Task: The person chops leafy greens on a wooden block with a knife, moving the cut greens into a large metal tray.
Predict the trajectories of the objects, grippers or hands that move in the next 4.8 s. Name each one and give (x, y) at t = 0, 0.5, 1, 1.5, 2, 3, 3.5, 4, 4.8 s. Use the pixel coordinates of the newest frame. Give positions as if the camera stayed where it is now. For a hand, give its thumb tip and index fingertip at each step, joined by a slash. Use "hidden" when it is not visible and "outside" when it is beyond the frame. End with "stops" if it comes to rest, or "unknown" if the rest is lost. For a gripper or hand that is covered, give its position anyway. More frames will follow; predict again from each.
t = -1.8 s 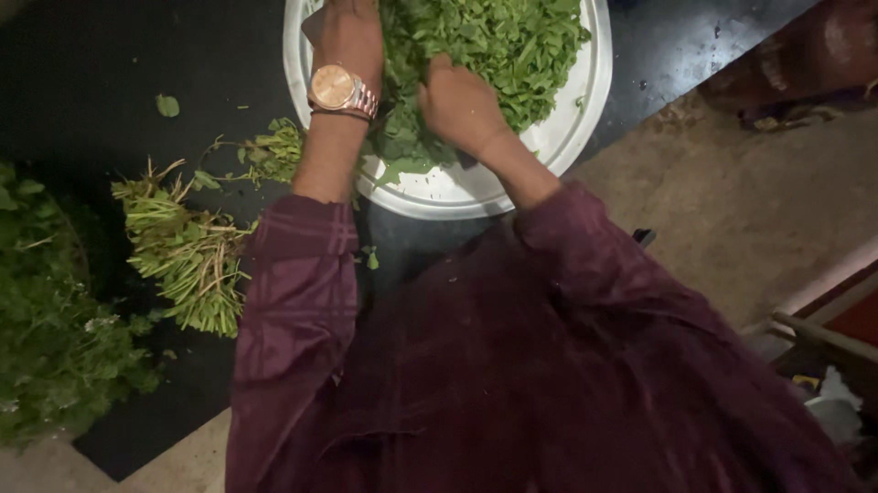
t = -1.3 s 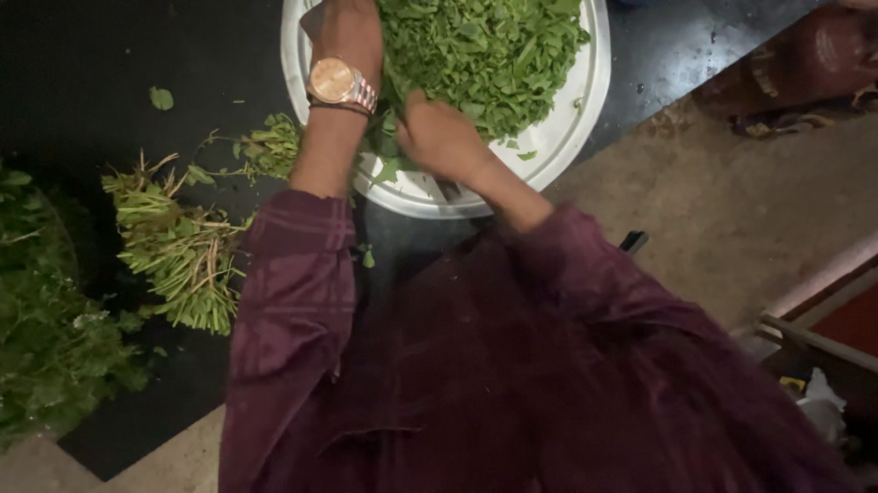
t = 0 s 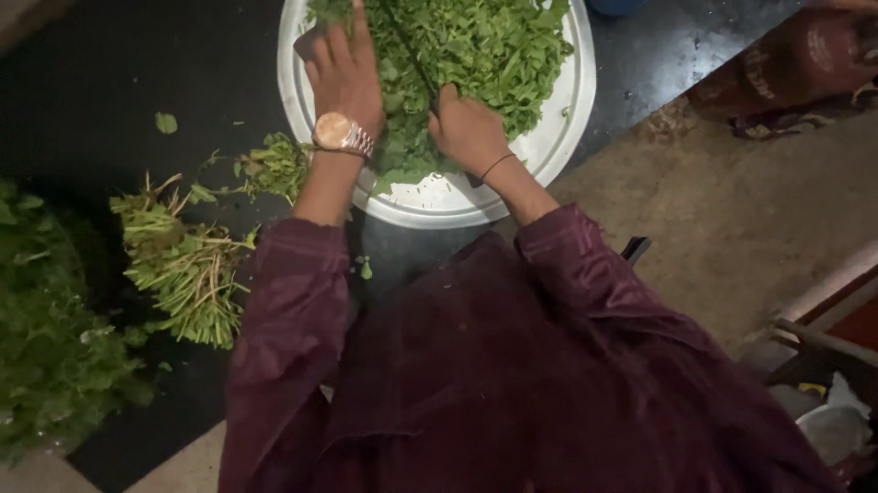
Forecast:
long dark knife: (418, 68) (406, 86) (400, 66) (395, 99) (415, 84) (399, 84) (410, 79) (412, 86) (393, 98)
bunch of leafy greens: (368, 34) (370, 40) (367, 42) (369, 46) (364, 56) (363, 53) (352, 55) (357, 54) (359, 49)
left hand: (363, 72)/outside (355, 56)/(352, 34) (349, 52)/(347, 35) (351, 60)/(345, 33) (351, 70)/(343, 33) (345, 59)/(342, 51) (367, 90)/(334, 28) (374, 100)/(353, 63) (344, 54)/(344, 51)
right hand: (433, 118)/(452, 104) (419, 129)/(433, 113) (414, 112)/(429, 98) (406, 135)/(421, 122) (419, 128)/(439, 117) (407, 132)/(423, 117) (425, 125)/(443, 113) (422, 130)/(439, 114) (404, 136)/(418, 122)

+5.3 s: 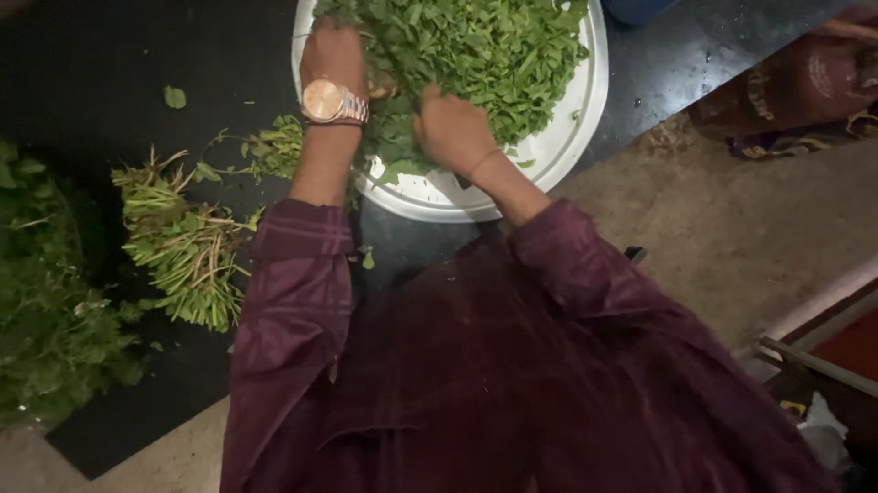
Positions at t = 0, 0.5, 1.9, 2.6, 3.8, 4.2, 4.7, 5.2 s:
long dark knife: (409, 79) (426, 78) (431, 85) (435, 89) (457, 89) (460, 88) (423, 88) (416, 64)
bunch of leafy greens: (354, 34) (326, 49) hidden hidden hidden hidden hidden hidden
handful of leafy sprigs: hidden hidden (360, 130) (382, 127) (407, 127) (387, 100) (383, 47) (386, 41)
left hand: (345, 52)/(348, 44) (352, 73)/(330, 53) (170, 165)/(103, 139) (378, 123)/(336, 97) (397, 143)/(398, 122) (370, 108)/(375, 91) (368, 39)/(367, 33) (378, 33)/(374, 32)
right hand: (421, 121)/(434, 108) (442, 127)/(458, 111) (434, 131)/(452, 126) (440, 135)/(456, 130) (454, 131)/(472, 129) (456, 129)/(472, 124) (424, 123)/(439, 102) (421, 104)/(436, 86)

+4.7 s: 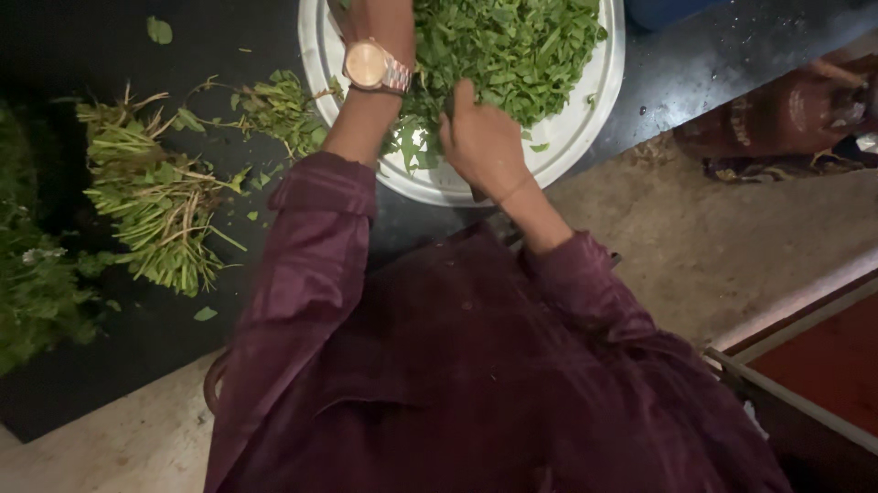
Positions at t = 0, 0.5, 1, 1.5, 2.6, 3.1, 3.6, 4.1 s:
long dark knife: (450, 75) (442, 49) (458, 57) (444, 51) (437, 53) (432, 66) (445, 53) (424, 58)
handful of leafy sprigs: (414, 25) (416, 19) (414, 18) (408, 16) (406, 13) (403, 13) (393, 5) (387, 13)
left hand: (396, 13)/(396, 7) (406, 8)/(401, 6) (405, 36)/(395, 8) (388, 21)/(392, 10) (387, 17)/(391, 9) (386, 10)/outside (369, 22)/(376, 15) outside
right hand: (445, 111)/(464, 92) (442, 90)/(459, 75) (458, 98)/(475, 72) (443, 99)/(463, 80) (436, 99)/(451, 81) (432, 111)/(448, 94) (447, 104)/(463, 88) (433, 98)/(449, 78)

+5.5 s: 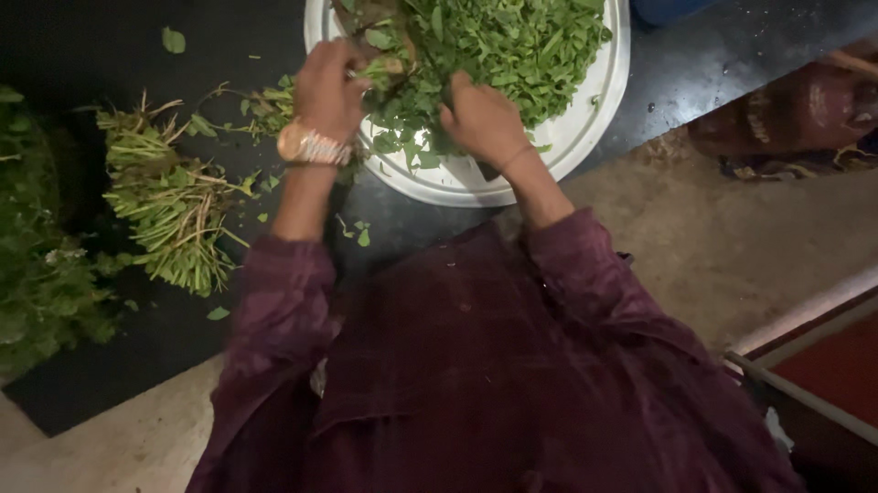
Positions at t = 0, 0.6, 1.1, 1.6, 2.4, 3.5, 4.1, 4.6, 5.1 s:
long dark knife: (431, 62) (410, 76) (447, 68) (586, 57) (585, 64) (595, 72) (598, 73) (605, 70) (607, 74)
handful of leafy sprigs: (370, 68) (161, 90) stops
pile of chopped greens: (521, 55) (521, 55) (521, 55) (514, 60) (504, 67) (518, 79) (508, 83) (508, 83) (516, 83)
left hand: (363, 77)/(352, 63) (232, 97)/(203, 69) (384, 59)/(375, 17) unknown
right hand: (440, 111)/(458, 93) (428, 121)/(445, 103) (450, 115)/(459, 104) (553, 90)/(564, 92) (557, 97)/(563, 95) (567, 115)/(588, 78) (559, 117)/(579, 77) (563, 120)/(584, 79) (566, 122)/(588, 80)

